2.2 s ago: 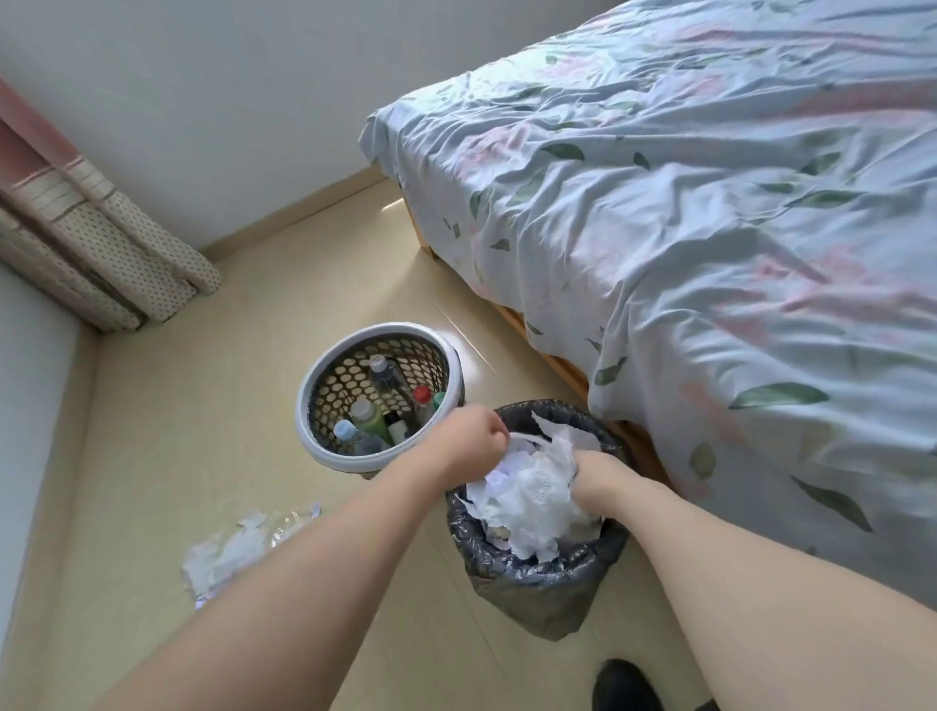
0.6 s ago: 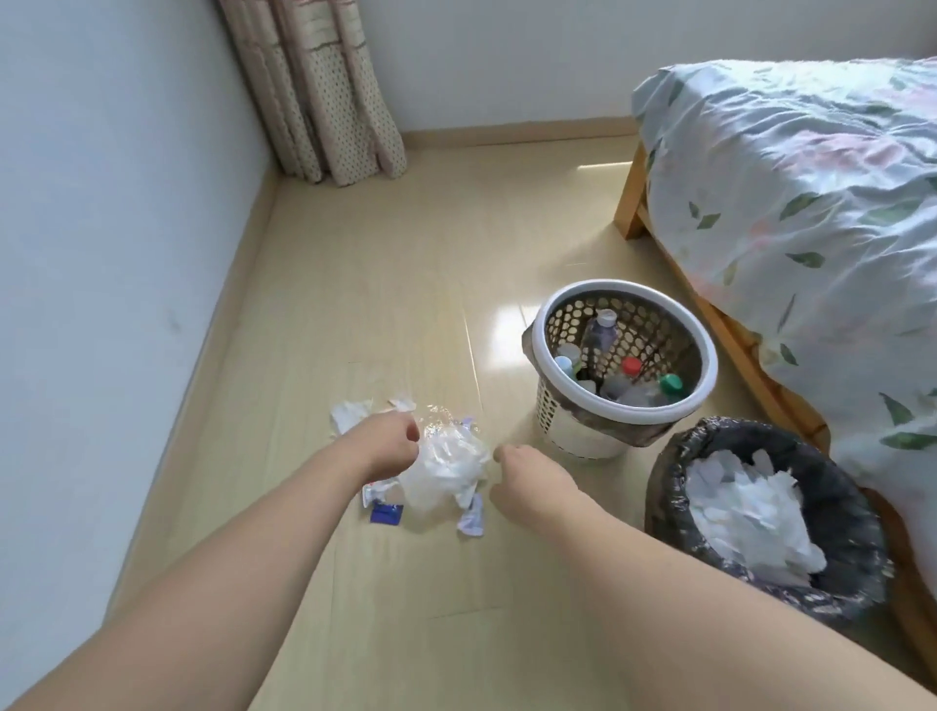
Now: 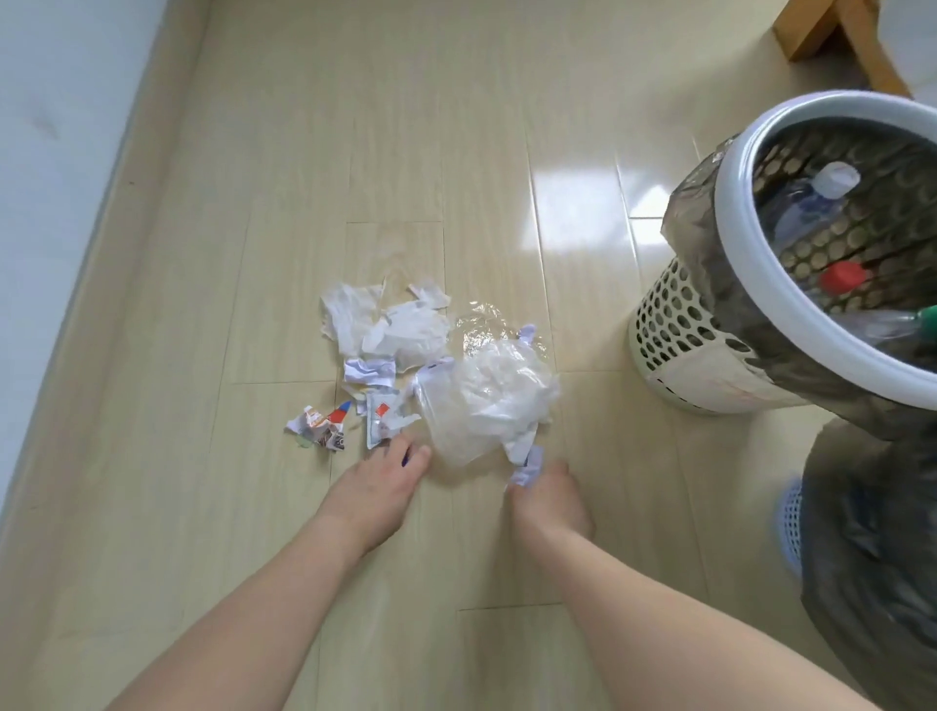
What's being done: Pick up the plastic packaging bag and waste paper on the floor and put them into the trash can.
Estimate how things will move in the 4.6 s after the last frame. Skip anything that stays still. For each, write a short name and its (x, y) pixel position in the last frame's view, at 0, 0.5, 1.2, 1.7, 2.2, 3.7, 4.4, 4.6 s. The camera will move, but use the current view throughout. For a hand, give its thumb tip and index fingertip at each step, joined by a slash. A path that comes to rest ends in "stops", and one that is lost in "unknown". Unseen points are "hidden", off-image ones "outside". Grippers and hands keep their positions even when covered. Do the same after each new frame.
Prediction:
small blue packet: (406, 456) (437, 525) outside outside outside stops
lavender-white paper strip: (527, 468) (551, 499) outside hidden hidden hidden hidden hidden
crumpled red and white printed wrapper: (316, 428) (316, 428) (316, 428) (316, 428) (316, 428) (257, 497) (255, 498) (285, 469)
left hand: (393, 484)/(419, 451) (438, 532)/(434, 532) outside outside (320, 480)/(359, 487) (237, 509)/(238, 499) (236, 513)/(238, 504) (266, 486)/(265, 486)
right hand: (527, 480)/(539, 480) (560, 520)/(554, 511) outside outside (649, 575)/(596, 475) (318, 457)/(317, 444) (325, 467)/(323, 461) (383, 441)/(369, 446)

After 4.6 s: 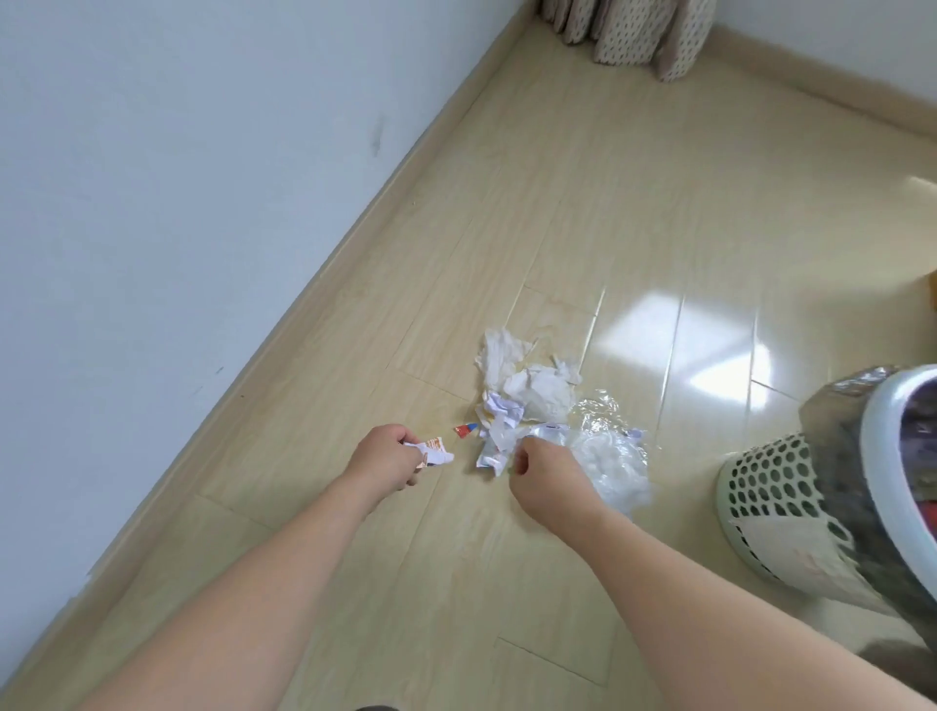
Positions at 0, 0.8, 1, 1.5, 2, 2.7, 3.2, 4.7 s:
crumpled red and white printed wrapper: (432, 453) outside outside hidden hidden hidden hidden hidden
translucent white plastic bag: (611, 466) (611, 466) (611, 466) (611, 466) (611, 466) (580, 480) (625, 531) outside
white tissue piece: hidden hidden hidden hidden hidden hidden (556, 393) (824, 568)
left hand: (422, 461)/(419, 459) outside outside outside (606, 462)/(612, 470) (506, 440)/(505, 445) (540, 404)/(552, 412) (818, 526)/(796, 530)
right hand: (532, 473)/(520, 472) outside outside outside (775, 529)/(752, 489) (588, 464)/(591, 437) (659, 519)/(663, 525) outside

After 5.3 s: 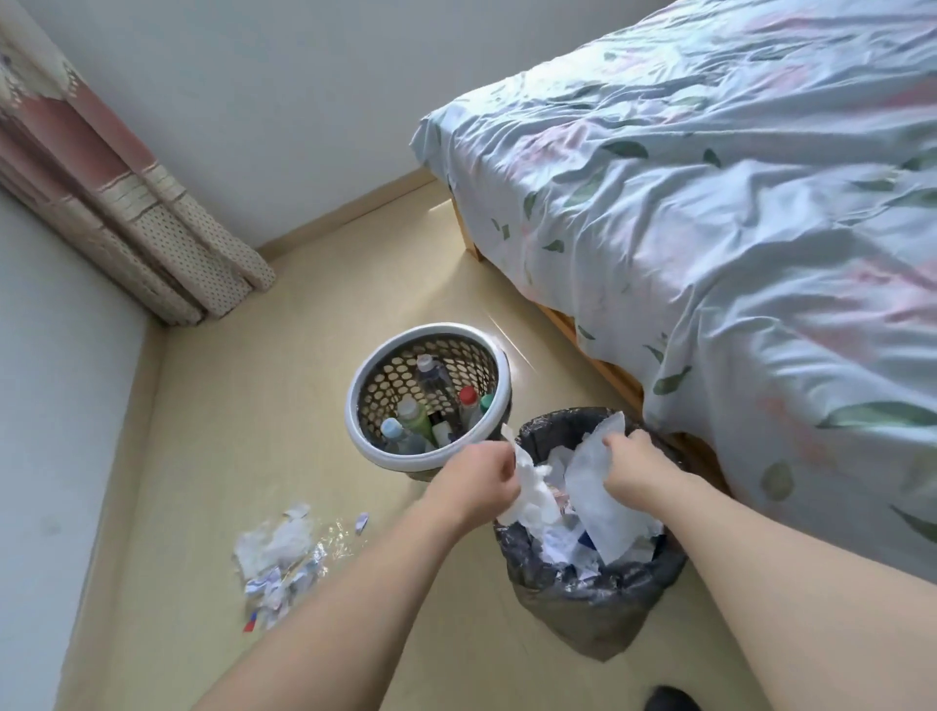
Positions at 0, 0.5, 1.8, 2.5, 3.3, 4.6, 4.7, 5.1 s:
translucent white plastic bag: (608, 491) (598, 513) (586, 490) stops
clear crinkled plastic film: (337, 545) (337, 545) (337, 545) (346, 566) (267, 574) (605, 512) (604, 518) (584, 509)
white tissue piece: (527, 491) (569, 511) hidden hidden hidden hidden hidden hidden
tiny lavender paper scrap: (362, 522) (362, 522) (362, 522) (367, 525) (331, 550) (609, 492) (603, 501) (607, 511)
left hand: (507, 470)/(502, 481) (568, 543)/(571, 511) (232, 589)/(246, 562) (330, 579)/(330, 580) (252, 576)/(242, 582) (568, 499)/(571, 493) (572, 505)/(576, 501) (558, 491)/(554, 500)
right hand: (625, 463)/(610, 429) (607, 510)/(604, 476) (320, 527)/(317, 499) (375, 510)/(362, 508) (341, 547)/(348, 552) (626, 490)/(637, 501) (619, 498)/(628, 510) (635, 488)/(630, 484)

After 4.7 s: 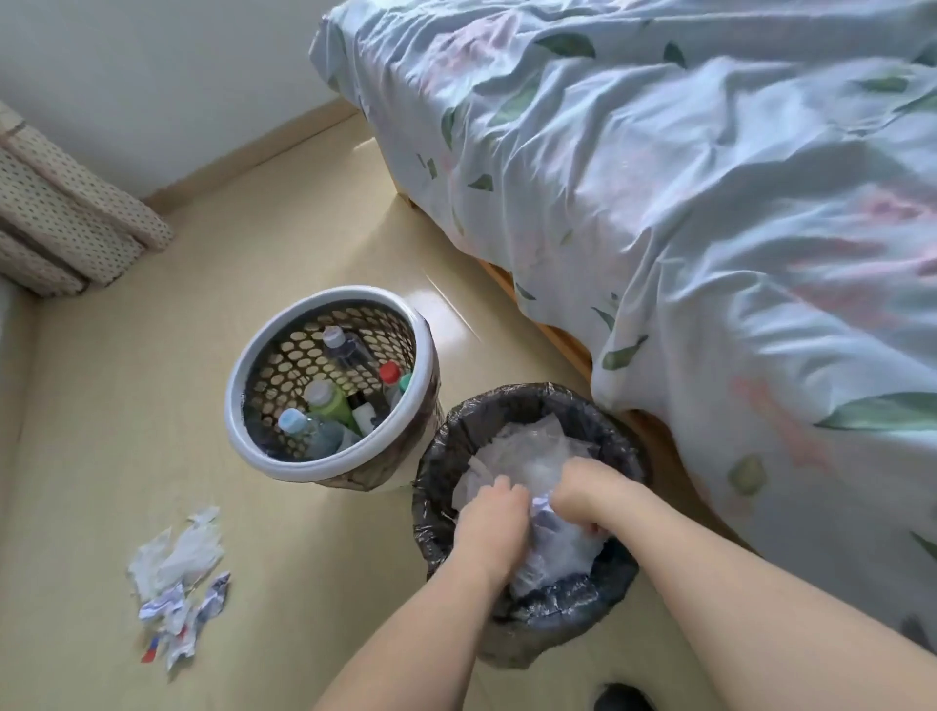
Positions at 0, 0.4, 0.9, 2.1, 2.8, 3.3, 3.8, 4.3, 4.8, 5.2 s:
clear crinkled plastic film: (545, 520) (507, 522) stops
white sachet with red mark: (180, 647) (180, 647) hidden (150, 692) (193, 548) hidden hidden hidden hidden hidden
twisted purple and white wrapper: (214, 598) (214, 598) hidden (213, 625) (328, 510) hidden hidden hidden hidden hidden
small white tissue scrap: hidden hidden hidden (179, 654) (179, 654) (179, 654) (179, 654) (186, 653) (173, 609) (156, 552)
small white paper scrap: hidden hidden hidden (200, 609) (200, 609) (200, 609) (200, 609) (198, 607) (244, 630) (278, 537)
left hand: (507, 508)/(513, 499) (488, 497)/(482, 511) (160, 558)/(192, 531) (144, 708)/(144, 704) (174, 557)/(188, 558) (306, 516)/(330, 512) outside (167, 671)/(176, 645) (159, 675)/(166, 682) (131, 565)/(145, 572)
right hand: (560, 500)/(571, 512) (578, 487)/(574, 480) (273, 528)/(284, 497) (216, 618)/(230, 615) (330, 493)/(356, 530) (551, 508)/(541, 532) (83, 641)/(109, 600) (179, 618)/(187, 603) (214, 631)/(225, 626) (246, 540)/(259, 546)

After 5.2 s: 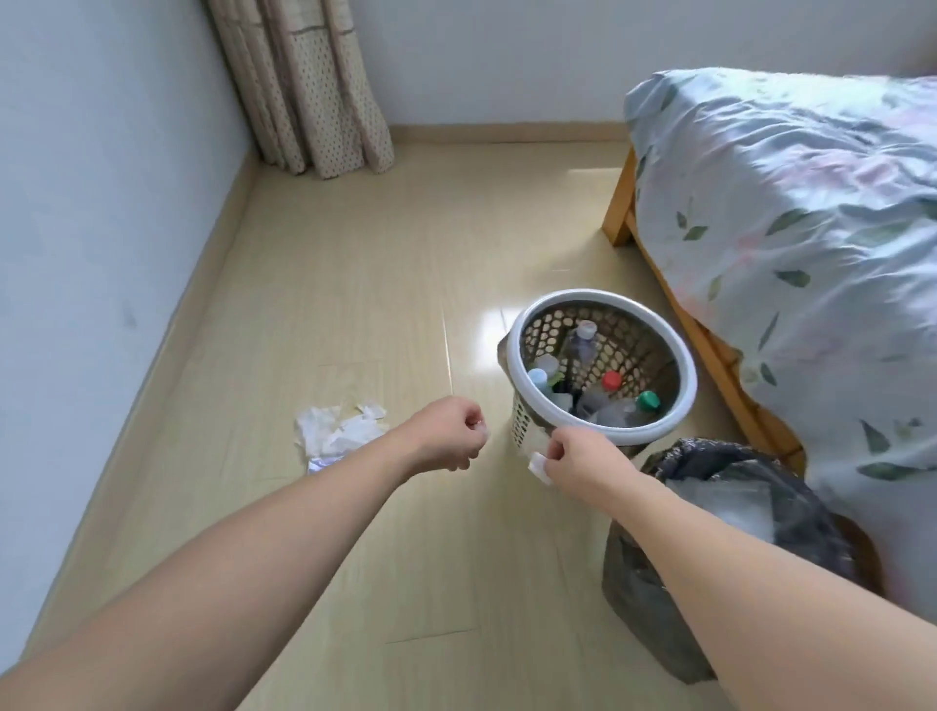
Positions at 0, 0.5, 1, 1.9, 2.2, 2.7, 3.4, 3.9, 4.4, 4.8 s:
small white tissue scrap: (482, 431) (704, 503) hidden hidden hidden hidden hidden hidden hidden hidden
small white paper scrap: (539, 466) (730, 527) hidden hidden hidden hidden hidden hidden hidden hidden
red and blue wrapper corner: (306, 497) (306, 497) (306, 497) (308, 504) (309, 507) (312, 502) (716, 504) hidden hidden hidden
flat lavender paper scrap: (332, 487) (332, 487) (332, 487) (332, 487) (325, 487) (377, 451) (745, 513) hidden hidden hidden
left hand: (473, 432)/(480, 442) (709, 503)/(705, 515) (650, 475)/(655, 482) (309, 489)/(299, 489) (301, 510)/(299, 510) (299, 506)/(301, 509) (693, 513)/(707, 503) (523, 448)/(541, 454) (259, 483)/(271, 482) (293, 499)/(294, 492)
right hand: (545, 457)/(552, 467) (779, 531)/(764, 526) (734, 500)/(719, 493) (352, 478)/(358, 478) (341, 489)/(343, 494) (383, 449)/(390, 453) (780, 517)/(777, 511) (668, 493)/(662, 492) (366, 467)/(357, 453) (327, 460)/(332, 454)

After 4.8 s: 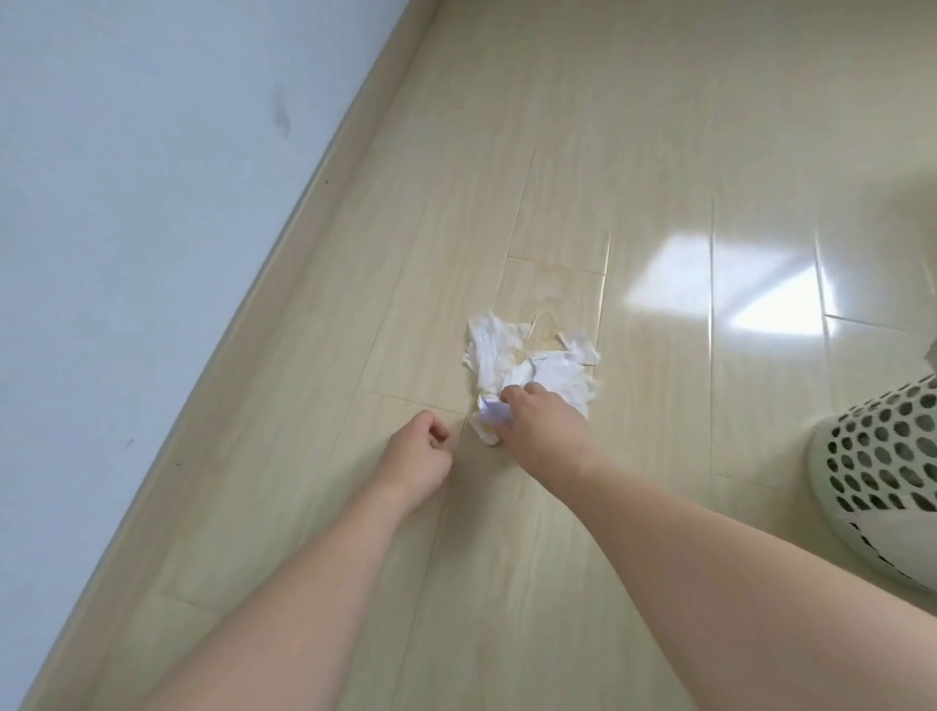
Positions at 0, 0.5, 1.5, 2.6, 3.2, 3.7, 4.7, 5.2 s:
crumpled lavender paper: (495, 410) (583, 446) hidden hidden hidden hidden hidden hidden
yellow-stained paper scrap: hidden (484, 413) outside hidden hidden outside outside hidden
small stained tissue wad: hidden hidden (494, 425) (494, 425) (489, 414) (778, 554) hidden hidden
small torn white tissue: (580, 350) (580, 350) (580, 350) (580, 350) (604, 386) outside hidden hidden
left hand: (445, 450)/(448, 441) (498, 422)/(463, 418) unknown
right hand: (506, 414)/(510, 404) (585, 436)/(594, 456) unknown

